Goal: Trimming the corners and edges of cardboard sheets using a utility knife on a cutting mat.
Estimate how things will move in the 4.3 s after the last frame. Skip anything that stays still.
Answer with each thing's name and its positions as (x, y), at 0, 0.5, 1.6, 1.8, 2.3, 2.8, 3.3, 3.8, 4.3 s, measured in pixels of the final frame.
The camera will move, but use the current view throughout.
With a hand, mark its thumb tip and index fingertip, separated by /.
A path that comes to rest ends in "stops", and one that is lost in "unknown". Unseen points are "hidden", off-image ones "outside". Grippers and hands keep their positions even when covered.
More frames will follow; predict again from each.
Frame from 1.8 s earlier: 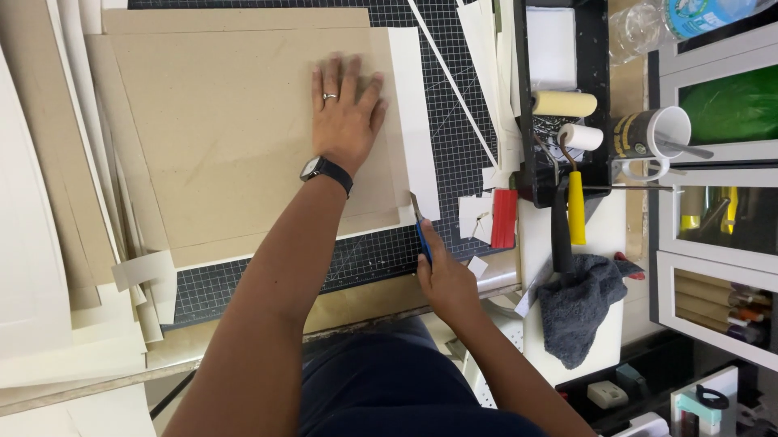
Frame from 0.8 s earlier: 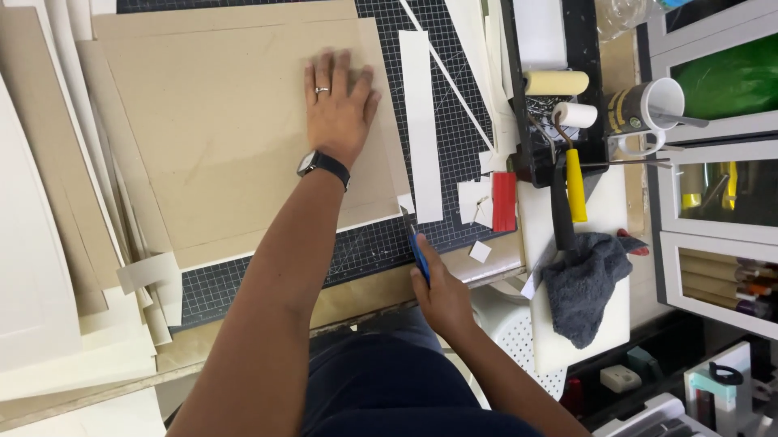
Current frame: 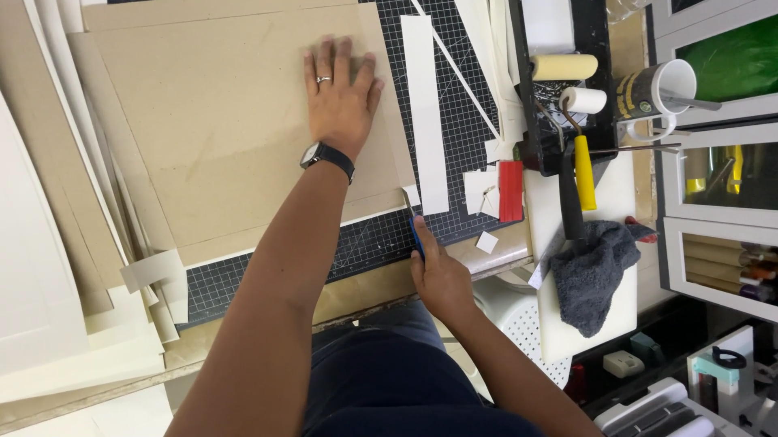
blue utility knife: (415, 231) (423, 252) (388, 162) (390, 167) (384, 198) (414, 236) (404, 222) (408, 223) (408, 243)
notched cardboard sheet with white backing: (241, 126) (241, 126) (258, 135) (278, 117) (320, 78) stops
small square white paper offcut: (411, 194) (411, 194) (411, 194) (411, 194) (411, 194) (411, 194) (411, 194) (411, 194) (380, 226)
left hand: (380, 79)/(370, 57) (378, 79)/(368, 58) (253, 266)/(205, 264) (254, 226)/(208, 221) (299, 138)/(275, 108) (353, 190)/(335, 157) stops
right hand: (414, 255)/(419, 220) (422, 278)/(424, 238) (398, 181)/(384, 149) (404, 189)/(391, 160) (390, 216)/(381, 183) (420, 251)/(403, 216) (422, 246)/(402, 215) (431, 250)/(409, 219) (427, 267)/(408, 236)

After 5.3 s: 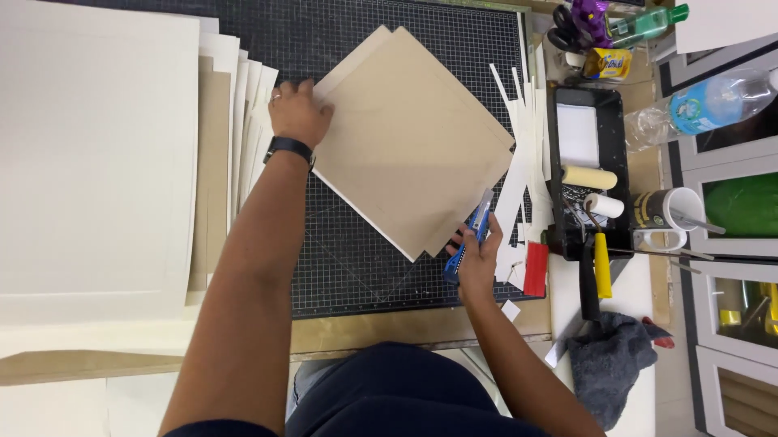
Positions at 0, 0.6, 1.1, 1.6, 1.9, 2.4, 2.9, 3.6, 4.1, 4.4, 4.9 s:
blue utility knife: (472, 237) (484, 149) (416, 290) (409, 301) (401, 288) (403, 288) (422, 312) (488, 280) (481, 221) (486, 178) (474, 146)
notched cardboard sheet with white backing: (402, 141) (374, 165) (395, 164) (394, 162) (394, 162) (394, 162) (394, 162) (399, 159) (387, 184) (378, 186) (378, 176)
rectangular white paper offcut: hidden hidden (376, 286) (376, 286) (376, 286) (376, 286) (376, 286) (477, 269) stops
left hand: (328, 106)/(309, 84) (320, 231)/(309, 227) (361, 264)/(366, 244) (378, 273)/(377, 242) (379, 273)/(377, 242) (379, 272)/(376, 242) (379, 275)/(374, 241) (347, 140)/(330, 106) (319, 212)/(293, 182) (364, 226)/(356, 191) (454, 180)/(454, 153)
right hand: (471, 229)/(491, 217) (479, 148)/(494, 123) (419, 309)/(416, 274) (413, 317)/(407, 283) (412, 318)/(405, 285) (418, 319)/(406, 283) (428, 332)/(420, 295) (478, 290)/(499, 264) (475, 228)/(495, 207) (480, 191)/(498, 167) (471, 161)/(481, 135)

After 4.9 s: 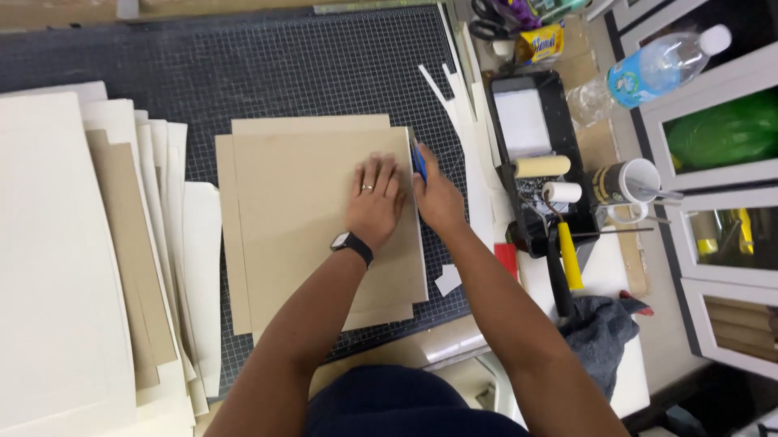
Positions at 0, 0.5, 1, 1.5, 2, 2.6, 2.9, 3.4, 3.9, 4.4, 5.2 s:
blue utility knife: (417, 158) (413, 154) (415, 173) (420, 217) (426, 266) (433, 310) (435, 328) (452, 345) (469, 299) (414, 280) (467, 295)
notched cardboard sheet with white backing: (321, 222) (321, 222) (321, 222) (321, 222) (321, 222) (321, 222) (321, 222) (321, 222) (316, 239) (323, 230) (328, 256)
thin white paper strip: (417, 218) (417, 218) (417, 218) (417, 218) (417, 218) (417, 218) (417, 218) (417, 218) (440, 221) (448, 212) (448, 212)
left hand: (405, 195)/(399, 167) (402, 195)/(397, 168) (402, 194)/(397, 168) (405, 192)/(398, 166) (406, 191)/(398, 166) (405, 187)/(398, 163) (404, 186)/(398, 163) (399, 192)/(400, 175) (315, 320)/(308, 304) (245, 283)/(223, 270) (268, 285)/(270, 278)
right hand: (417, 175)/(422, 145) (413, 174)/(415, 145) (416, 192)/(417, 165) (421, 238)/(422, 213) (427, 287)/(428, 260) (430, 333)/(437, 300) (432, 350)/(440, 317) (448, 363)/(452, 326) (463, 317)/(471, 285) (409, 301)/(418, 278) (451, 310)/(460, 287)

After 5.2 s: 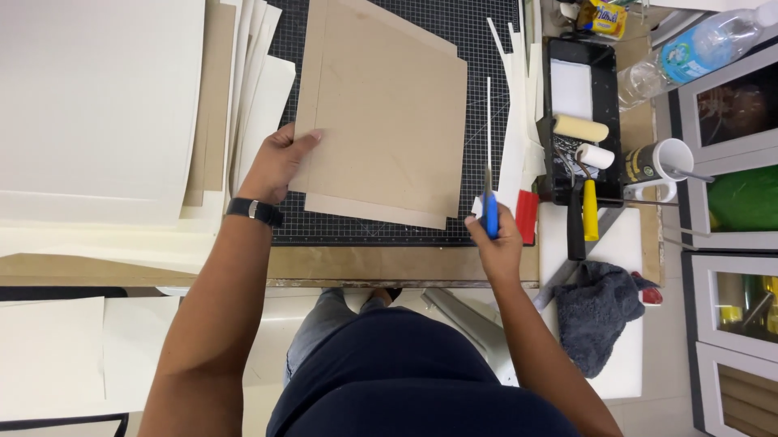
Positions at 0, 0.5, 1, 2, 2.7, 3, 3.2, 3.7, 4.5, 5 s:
blue utility knife: (490, 209) (453, 218) (652, 173) (548, 106) (607, 138) (601, 140) (597, 141) (600, 126) (481, 94) (411, 102)
notched cardboard sheet with white backing: (382, 115) (412, 97) (439, 139) (369, 117) (441, 150) (435, 163) (434, 163) (446, 90) (300, 133) hidden
left hand: (324, 129)/(324, 131) (369, 100)/(366, 81) (392, 104)/(392, 68) (450, 274)/(474, 222) (263, 142)/(259, 117) (284, 116)/(271, 107) (267, 103)/(272, 119) (266, 201)/(294, 183) (155, 209)/(166, 191) unknown
right hand: (472, 219)/(485, 202) (437, 212)/(450, 213) (569, 173)/(601, 186) (488, 125)/(510, 126) (565, 155)/(580, 155) (560, 157)/(574, 157) (560, 156)/(573, 156) (566, 130)/(581, 130) (448, 111)/(463, 112) (392, 82)/(393, 88)

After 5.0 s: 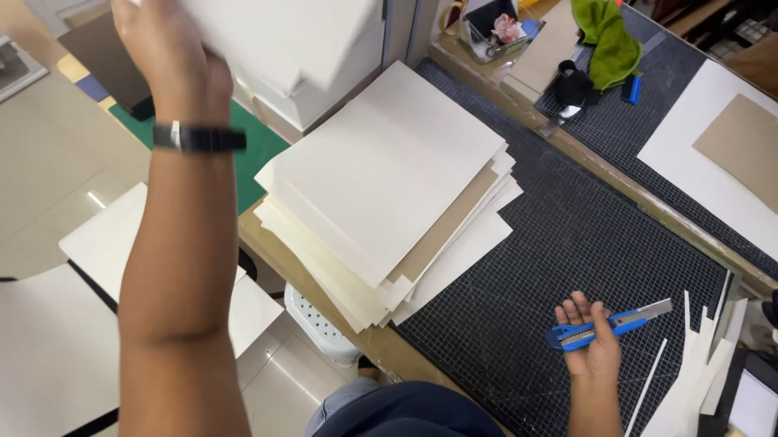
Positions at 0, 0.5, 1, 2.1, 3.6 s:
blue utility knife: (605, 327) (586, 340) (551, 331) outside (613, 426)
cardboard sheet with wide white paper border: (382, 170) (382, 170) (376, 162) (443, 144) (551, 274)
right hand: (597, 301)/(594, 305) (571, 319)/(573, 326) (531, 316)/(537, 324) (576, 417)/(581, 428) (602, 430)/(626, 420)

